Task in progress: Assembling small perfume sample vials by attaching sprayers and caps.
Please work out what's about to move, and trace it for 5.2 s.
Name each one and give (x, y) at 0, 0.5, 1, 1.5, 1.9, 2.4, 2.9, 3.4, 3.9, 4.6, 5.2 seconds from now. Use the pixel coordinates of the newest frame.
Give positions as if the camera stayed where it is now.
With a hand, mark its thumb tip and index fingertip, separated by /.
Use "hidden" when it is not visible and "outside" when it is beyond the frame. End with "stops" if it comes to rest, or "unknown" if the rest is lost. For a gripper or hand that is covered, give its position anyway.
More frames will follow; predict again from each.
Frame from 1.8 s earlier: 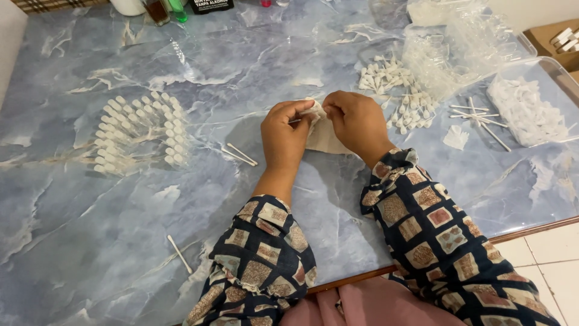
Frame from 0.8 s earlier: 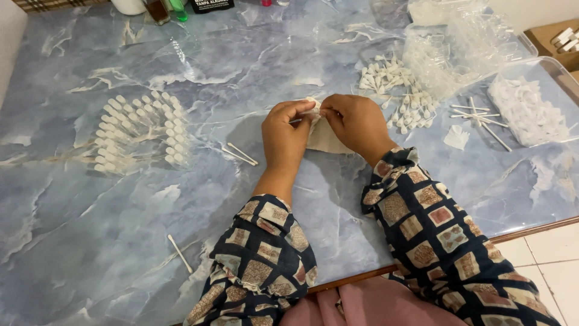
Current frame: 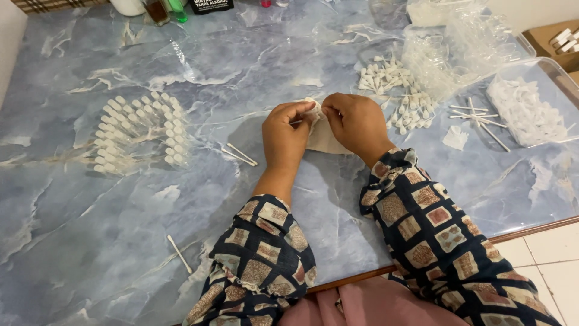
small cream cloth: (325, 136) (325, 134) (319, 142) (325, 156) stops
white cotton swab: hidden (333, 108) (326, 122) (319, 136) stops
small white sprayer with clear cap: (308, 112) (305, 110) (303, 105) (306, 107) (306, 105) (307, 113) (307, 115) (380, 85) hidden hidden hidden
small white sprayer with thin tube: hidden hidden hidden hidden hidden hidden hidden hidden hidden (366, 82) (310, 109)
left hand: (311, 116)/(313, 104) (305, 115)/(308, 105) (309, 111)/(302, 96) (311, 114)/(306, 99) (308, 114)/(304, 100) (306, 120)/(304, 106) (309, 125)/(300, 101) (312, 107)/(305, 81) (374, 111)/(378, 96) (358, 85)/(365, 75) (304, 115)/(308, 100)
right hand: (328, 108)/(325, 107) (333, 106)/(333, 108) (325, 121)/(323, 116) (321, 128)/(314, 119) (317, 122)/(310, 105) (317, 127)/(314, 112) (317, 129)/(313, 113) (368, 83)/(369, 78) (387, 102)/(387, 101) (372, 88)/(373, 84) (320, 107)/(322, 104)

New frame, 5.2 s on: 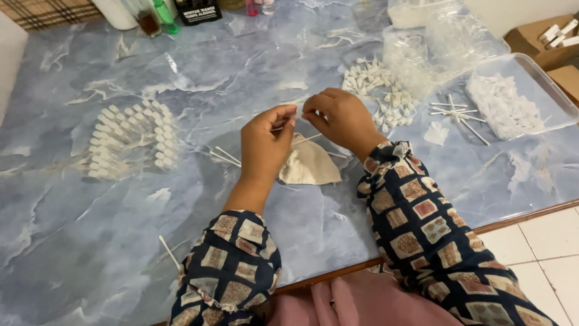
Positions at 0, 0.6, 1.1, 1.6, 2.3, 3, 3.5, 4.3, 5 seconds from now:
left hand: (292, 122)/(295, 107) (290, 123)/(289, 110) (296, 121)/(295, 110) (301, 131)/(300, 119) (294, 125)/(293, 117) (300, 127)/(299, 112) (303, 129)/(298, 117) (295, 130)/(295, 106) (289, 125)/(287, 106)
right hand: (308, 113)/(310, 111) (310, 119)/(309, 117) (310, 118)/(308, 117) (309, 116)/(307, 115) (308, 119)/(308, 117) (308, 121)/(307, 119) (306, 127)/(306, 126) (299, 121)/(296, 116) (304, 117)/(301, 108)

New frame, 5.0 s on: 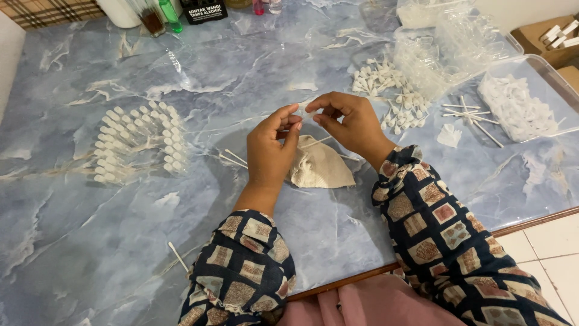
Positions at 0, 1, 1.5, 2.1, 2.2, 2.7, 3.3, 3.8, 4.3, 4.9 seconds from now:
left hand: (298, 124)/(296, 104) (302, 129)/(302, 106) (304, 129)/(302, 106) (297, 120)/(294, 107) (298, 119)/(295, 106) (302, 120)/(301, 115) stops
right hand: (313, 116)/(311, 107) (309, 121)/(308, 115) (308, 120)/(308, 116) (310, 118)/(308, 113) (308, 121)/(306, 115) stops

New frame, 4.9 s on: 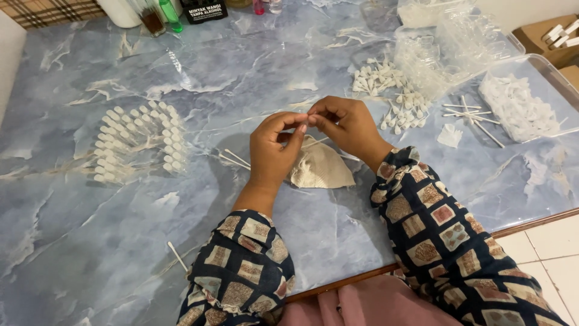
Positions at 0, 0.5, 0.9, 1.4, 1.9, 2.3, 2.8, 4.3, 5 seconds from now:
small cream cloth: (320, 166) (320, 166) (320, 166) (320, 166) (320, 166) (320, 166) (320, 166) (317, 168) (320, 150)
white cotton swab: (315, 142) (315, 142) (315, 142) (313, 139) (307, 119) (306, 119) (306, 119) hidden hidden
small white sprayer with thin tube: (307, 120) (308, 121) (291, 114) (275, 114) (286, 117) (290, 119) (295, 118) (284, 113) (287, 118)
left hand: (303, 126)/(304, 117) (306, 125)/(306, 114) (285, 117)/(291, 102) (278, 114)/(278, 108) (286, 115)/(286, 113) (292, 117)/(291, 114) (294, 121)/(292, 115) (279, 115)/(279, 107) (285, 117)/(283, 109)
right hand: (309, 118)/(309, 118) (314, 110)/(309, 119) (310, 127)/(309, 119) (317, 137)/(316, 133) (315, 119)/(312, 116) (313, 118)/(312, 115) (316, 122)/(314, 121) (306, 163)/(296, 142) (321, 126)/(316, 121)

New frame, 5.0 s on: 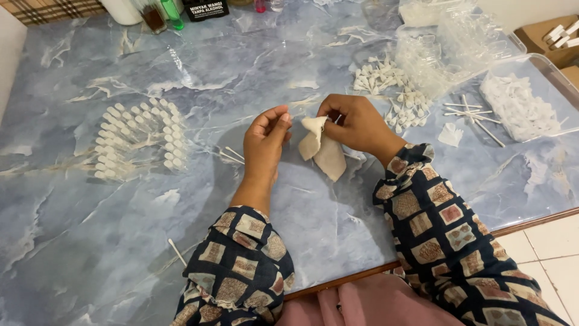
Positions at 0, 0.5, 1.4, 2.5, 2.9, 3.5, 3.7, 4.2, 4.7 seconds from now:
small cream cloth: (322, 148) (322, 151) (322, 152) (331, 157) (333, 159) (335, 159) (336, 159) (330, 161) (330, 161)
small white sprayer with thin tube: (289, 117) (300, 124) (301, 121) (298, 124) (301, 125) (307, 126) (302, 128) (296, 118) (301, 117)
left hand: (287, 116)/(284, 107) (304, 127)/(300, 112) (303, 126)/(298, 114) (297, 121)/(292, 112) (299, 123)/(295, 114) (306, 129)/(303, 119) (304, 126)/(302, 115) (295, 119)/(293, 112) (299, 119)/(302, 111)
right hand: (322, 125)/(318, 119) (314, 132)/(308, 122) (310, 129)/(311, 123) (312, 131)/(313, 128) (312, 131)/(314, 127) (312, 125)/(315, 123) (311, 129)/(313, 128) (308, 128)/(307, 119) (316, 119)/(316, 111)

